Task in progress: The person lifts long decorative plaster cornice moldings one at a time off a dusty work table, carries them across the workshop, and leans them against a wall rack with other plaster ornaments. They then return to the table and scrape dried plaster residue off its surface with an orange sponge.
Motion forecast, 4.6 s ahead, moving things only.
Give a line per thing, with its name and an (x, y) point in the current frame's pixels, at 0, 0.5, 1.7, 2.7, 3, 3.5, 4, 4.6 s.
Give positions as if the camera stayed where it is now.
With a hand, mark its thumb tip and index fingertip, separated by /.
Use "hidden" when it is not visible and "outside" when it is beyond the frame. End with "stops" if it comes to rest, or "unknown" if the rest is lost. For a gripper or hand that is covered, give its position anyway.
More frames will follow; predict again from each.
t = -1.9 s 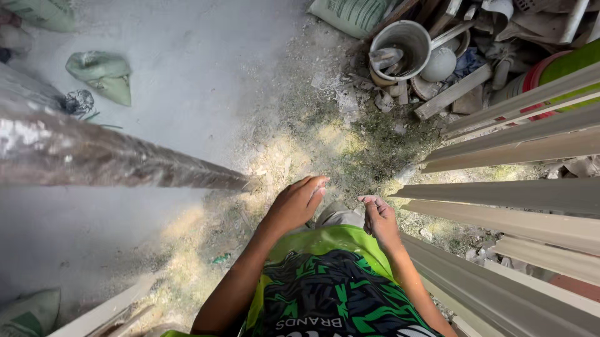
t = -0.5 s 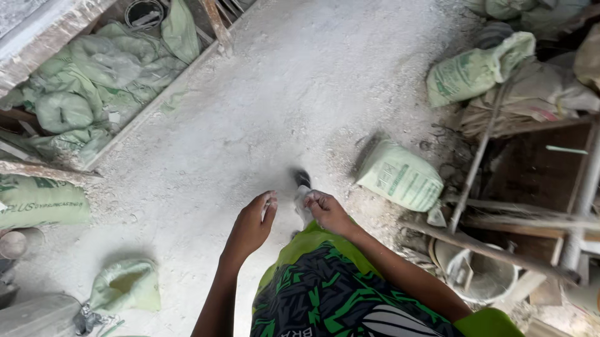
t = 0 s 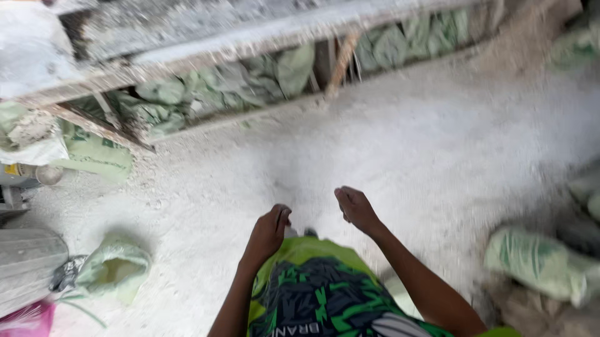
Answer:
left hand: (286, 211)/(289, 212) (261, 102)/(260, 114) outside outside (287, 5)/outside outside outside outside
right hand: (337, 190)/(342, 204) (287, 109)/(283, 113) outside outside outside outside outside outside

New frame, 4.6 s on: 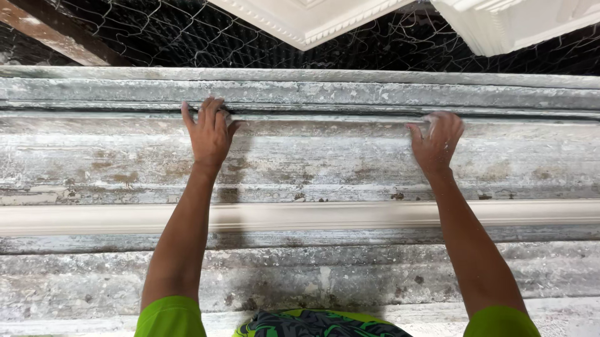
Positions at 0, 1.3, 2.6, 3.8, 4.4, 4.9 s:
long white plaster cornice: (323, 215) (333, 229) (338, 316) (396, 294) outside hidden
long gray plaster-crusted mold: (323, 120) (321, 137) stops
left hand: (244, 119)/(226, 111) (188, 210)/(142, 221) (129, 279)/(86, 283) unknown
right hand: (411, 122)/(426, 116) (467, 203)/(517, 209) (591, 272)/outside outside outside outside

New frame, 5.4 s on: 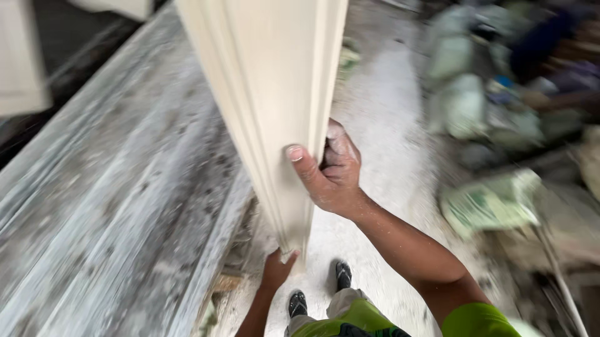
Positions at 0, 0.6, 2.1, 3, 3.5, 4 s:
long white plaster cornice: (279, 140) (554, 253) hidden hidden hidden hidden
left hand: (296, 252)/(291, 246) (375, 303)/(370, 298) outside outside unknown
right hand: (297, 153)/(301, 131) outside unknown

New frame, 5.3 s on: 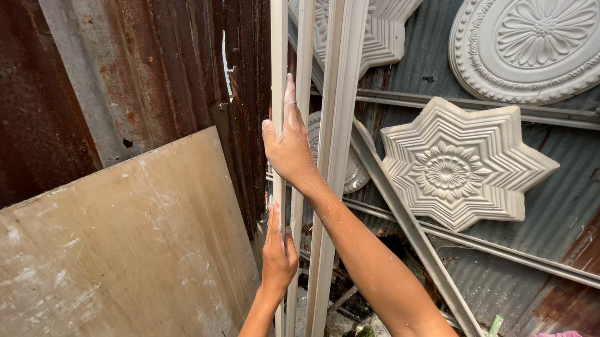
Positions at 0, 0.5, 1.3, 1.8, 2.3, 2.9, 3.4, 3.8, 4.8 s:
long white plaster cornice: (278, 159) (272, 138) (290, 132) (288, 142) (288, 148) (305, 173) (308, 284) hidden hidden
left hand: (287, 232)/(275, 206) (273, 110)/(266, 87) (285, 65)/(279, 34) (283, 68)/(275, 39) (282, 73)/(275, 44) (300, 166)/(299, 162) unknown
right hand: (267, 121)/(293, 76) (264, 219)/(284, 191) (263, 205)/(282, 180) (264, 212)/(282, 187) (263, 214)/(282, 189) outside outside outside unknown

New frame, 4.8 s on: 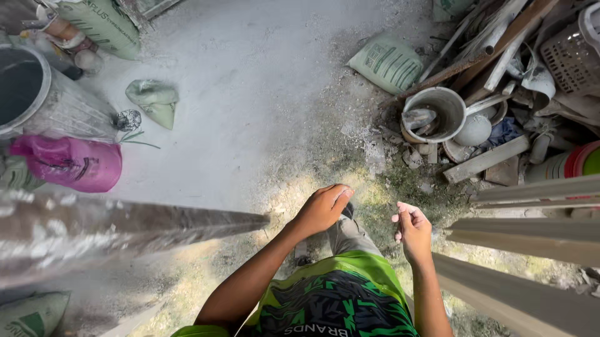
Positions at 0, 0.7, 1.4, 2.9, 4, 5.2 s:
left hand: (347, 198)/(348, 196) (284, 74)/(290, 83) outside outside outside outside
right hand: (401, 207)/(396, 204) (341, 29)/(338, 40) outside outside outside outside

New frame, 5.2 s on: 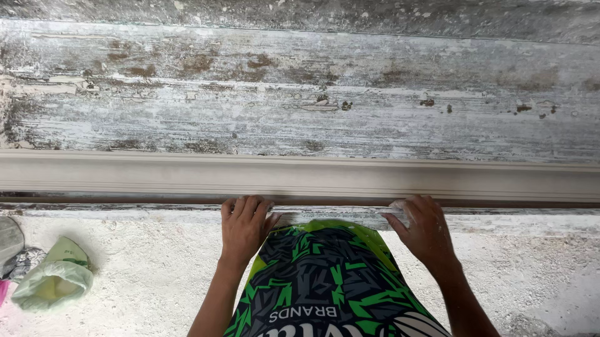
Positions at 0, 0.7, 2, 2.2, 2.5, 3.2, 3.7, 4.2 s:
long gray plaster-crusted mold: (333, 212) (361, 220) (369, 33) (371, 32) (375, 23) (377, 3) stops
long white plaster cornice: (323, 178) (323, 178) (323, 178) (323, 178) (323, 178) (343, 172) (346, 177) (347, 201)
left hand: (277, 212)/(268, 201) (261, 221)/(260, 210) (310, 12)/outside (312, 12)/outside (307, 2)/outside (217, 134)/(169, 136) (214, 145)/(159, 148) (208, 181)/(164, 190)
right hand: (387, 219)/(401, 206) (474, 221)/(483, 220) (480, 25)/(504, 24) (473, 24)/(499, 20) (488, 51)/(514, 30) (475, 142)/(528, 158) (490, 149)/(545, 155) (504, 182)/(566, 188)

